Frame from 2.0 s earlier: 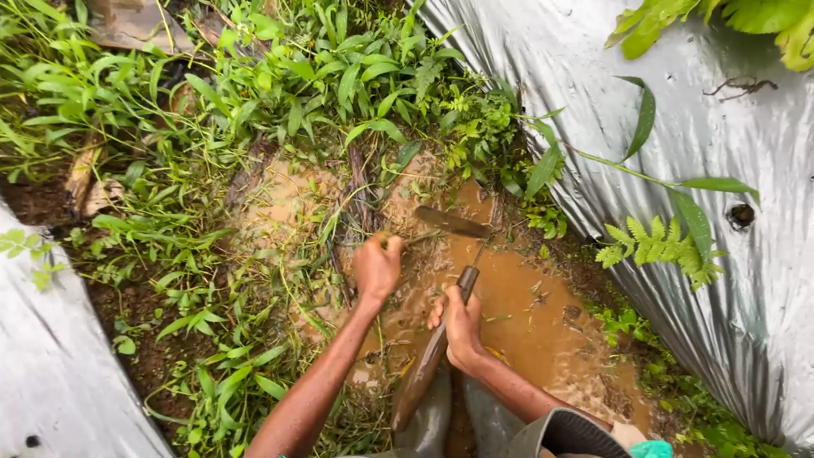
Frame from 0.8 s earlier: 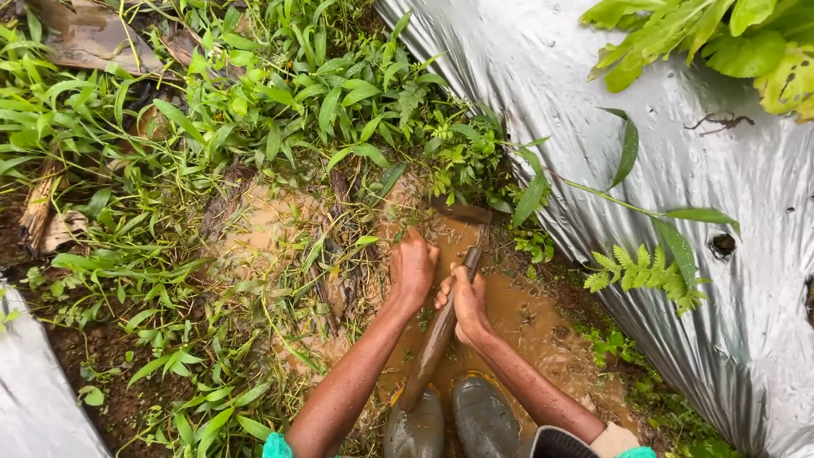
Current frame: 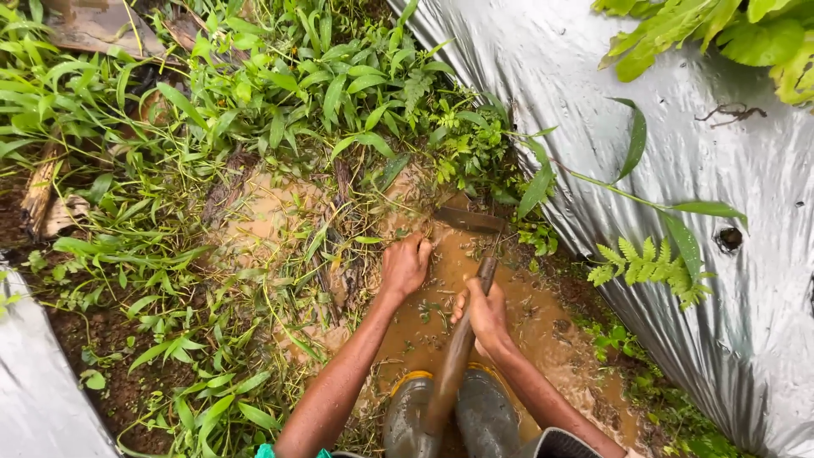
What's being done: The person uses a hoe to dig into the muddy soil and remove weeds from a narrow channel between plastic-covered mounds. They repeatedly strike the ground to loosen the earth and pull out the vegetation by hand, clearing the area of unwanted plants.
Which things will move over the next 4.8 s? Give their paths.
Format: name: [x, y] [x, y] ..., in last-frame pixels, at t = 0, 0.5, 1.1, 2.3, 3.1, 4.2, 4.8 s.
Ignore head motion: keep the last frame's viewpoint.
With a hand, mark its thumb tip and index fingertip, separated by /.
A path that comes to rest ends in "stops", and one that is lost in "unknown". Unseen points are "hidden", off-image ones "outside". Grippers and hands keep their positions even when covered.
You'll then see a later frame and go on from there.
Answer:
short hoe with wooden handle: [477, 293] [490, 300] [466, 301] [452, 275] [469, 263] [468, 259] [497, 253]
bunch of muddy uprooted weeds: [417, 238] [411, 237] [407, 236] [401, 238] [422, 228] [412, 233] [410, 235]
left hand: [425, 246]/[422, 243] [422, 239]/[422, 249] [412, 233]/[412, 251] [412, 239]/[407, 255] [452, 232]/[431, 248] [425, 229]/[424, 241] [420, 228]/[419, 240]
right hand: [469, 279]/[464, 285] [484, 283]/[483, 288] [456, 289]/[456, 293] [442, 261]/[437, 272] [456, 267]/[457, 258] [452, 259]/[454, 256] [475, 256]/[478, 257]

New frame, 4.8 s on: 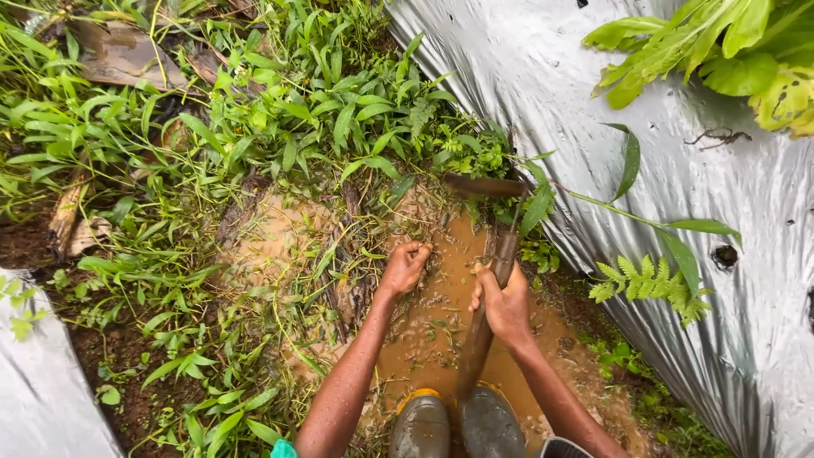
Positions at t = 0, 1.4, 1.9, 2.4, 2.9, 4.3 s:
short hoe with wooden handle: [500, 268] [490, 270] [486, 293] [485, 293] [473, 305] [477, 297]
bunch of muddy uprooted weeds: [416, 252] [415, 256] [420, 258] [419, 260] [416, 254] [378, 245]
left hand: [426, 245]/[425, 257] [430, 255]/[426, 263] [427, 252]/[430, 261] [431, 264]/[430, 277] [421, 252]/[431, 265] [408, 262]/[401, 239]
right hand: [479, 271]/[482, 272] [471, 271]/[477, 274] [473, 279]/[475, 287] [471, 279]/[470, 287] [461, 298]/[459, 299] [469, 281]/[468, 286]

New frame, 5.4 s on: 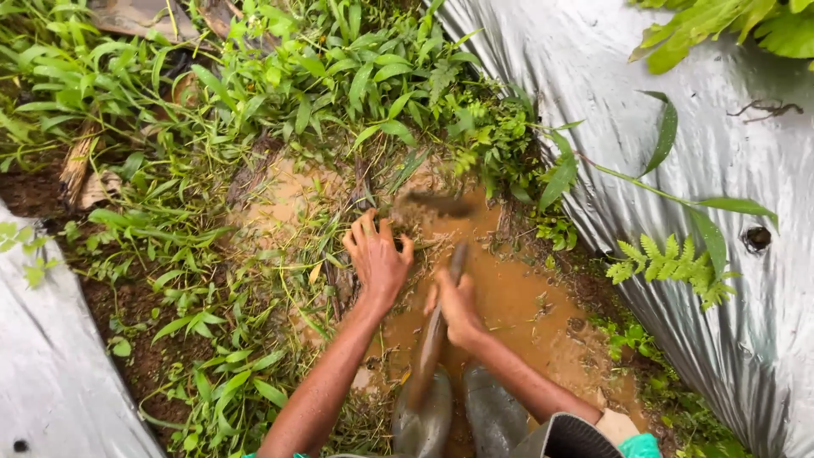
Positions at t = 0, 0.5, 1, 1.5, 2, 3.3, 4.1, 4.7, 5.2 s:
short hoe with wooden handle: [448, 280] [471, 265] [474, 264] [430, 292] [416, 312] [499, 295] [505, 309] [502, 308] [525, 297]
bunch of muddy uprooted weeds: [366, 219] [333, 240] [333, 240] [333, 240] [333, 240] hidden hidden hidden hidden
left hand: [397, 236]/[387, 228] [417, 229]/[402, 208] [396, 248]/[391, 223] [401, 242]/[397, 234] [404, 249]/[398, 243] [461, 265]/[442, 234] [439, 267]/[441, 263] stops
right hand: [438, 272]/[434, 282] [459, 255]/[462, 262] [461, 248]/[464, 253] [421, 283]/[424, 285] [403, 303]/[401, 313] [487, 278]/[486, 284] [487, 298]/[488, 304] [489, 297]/[488, 301] [508, 286]/[509, 290]

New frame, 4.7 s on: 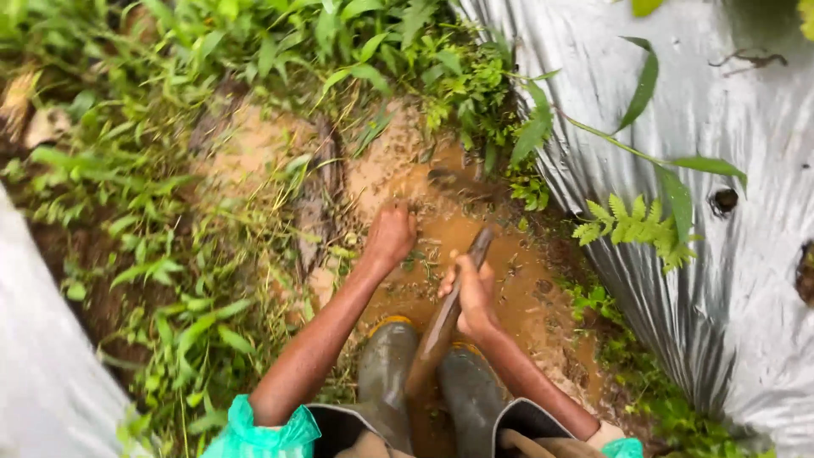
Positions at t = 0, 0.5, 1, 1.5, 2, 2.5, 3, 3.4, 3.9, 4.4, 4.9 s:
short hoe with wooden handle: [467, 266] [490, 255] [473, 250] [442, 271] [431, 285] [435, 285] [435, 293] [425, 303] [432, 304] [439, 295] [443, 295]
left hand: [412, 221]/[407, 216] [410, 218]/[411, 214] [407, 228]/[404, 221] [409, 223]/[406, 226] [403, 223]/[404, 226] [401, 231]/[403, 224] [422, 272]/[397, 247] [413, 263]/[408, 251] [390, 260]/[390, 243] [388, 258]/[391, 244] [334, 251]/[330, 235]
right hand: [454, 255]/[454, 259] [473, 243]/[474, 248] [457, 235]/[460, 241] [434, 264]/[437, 268] [417, 277]/[415, 283] [421, 281]/[420, 285] [420, 282]/[423, 288] [410, 295]/[411, 302] [413, 299]/[417, 302] [423, 286]/[424, 294] [425, 289]/[426, 294]

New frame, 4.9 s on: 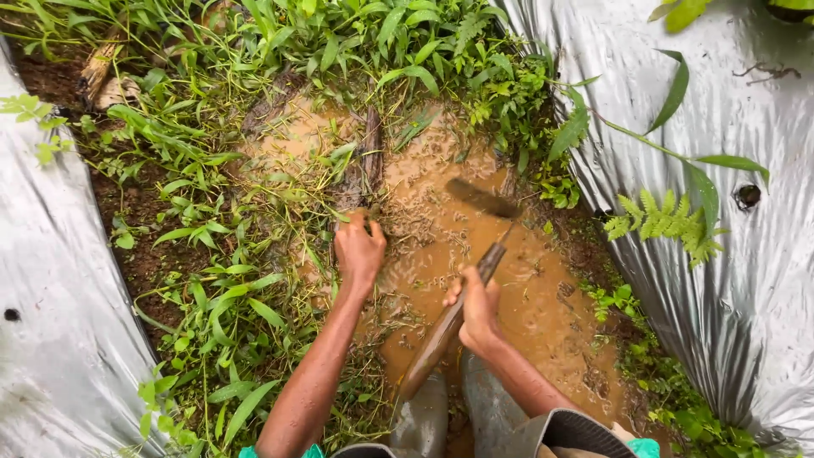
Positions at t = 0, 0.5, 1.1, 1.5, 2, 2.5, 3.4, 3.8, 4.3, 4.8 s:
short hoe with wooden handle: [478, 276] [488, 266] [489, 223] [471, 240] [468, 251] [488, 233] [431, 248] [421, 250] [446, 236] [431, 251]
dark rotten plant stalk: [369, 160] [369, 160] [369, 160] [369, 160] [369, 160] [360, 153] [283, 298] [291, 295] stops
left hand: [374, 228]/[371, 213] [430, 231]/[418, 208] [423, 227]/[416, 217] [417, 231]/[414, 225] [375, 220]/[373, 206] [365, 182]/[338, 161] [268, 330]/[259, 324] [363, 259]/[349, 238] [394, 229]/[376, 217] [378, 226]/[372, 227]
right hand: [461, 269]/[461, 275] [476, 256]/[475, 262] [469, 215]/[469, 227] [456, 235]/[456, 248] [452, 248]/[454, 258] [474, 224]/[475, 232] [415, 224]/[422, 231] [404, 243]/[407, 249] [429, 226]/[436, 235] [417, 246]/[422, 257]

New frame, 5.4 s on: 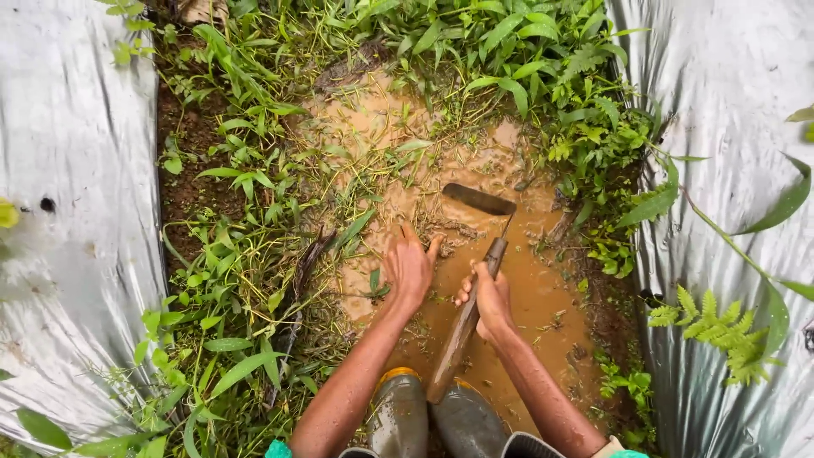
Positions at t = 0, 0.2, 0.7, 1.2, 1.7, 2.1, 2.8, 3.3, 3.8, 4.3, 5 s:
short hoe with wooden handle: [483, 276] [483, 276] [486, 278] [449, 285] [456, 274] [448, 285] [470, 276] [438, 291] [437, 274] [427, 290] [446, 253]
left hand: [438, 236]/[410, 224] [431, 240]/[416, 226] [426, 240]/[400, 233] [411, 227]/[402, 226] [409, 226]/[403, 226] [407, 227]/[405, 224] [399, 238]/[398, 235] [369, 252]/[370, 247] [357, 259]/[363, 257] [349, 265]/[332, 254] [353, 236]/[331, 204]
right hand: [475, 262]/[475, 272] [470, 262]/[473, 272] [474, 263]/[478, 274] [435, 276]/[436, 283] [443, 267]/[443, 275] [434, 275]/[436, 285] [461, 258]/[458, 267] [427, 279]/[427, 285] [427, 249]/[425, 255] [413, 275]/[418, 287] [430, 246]/[437, 255]

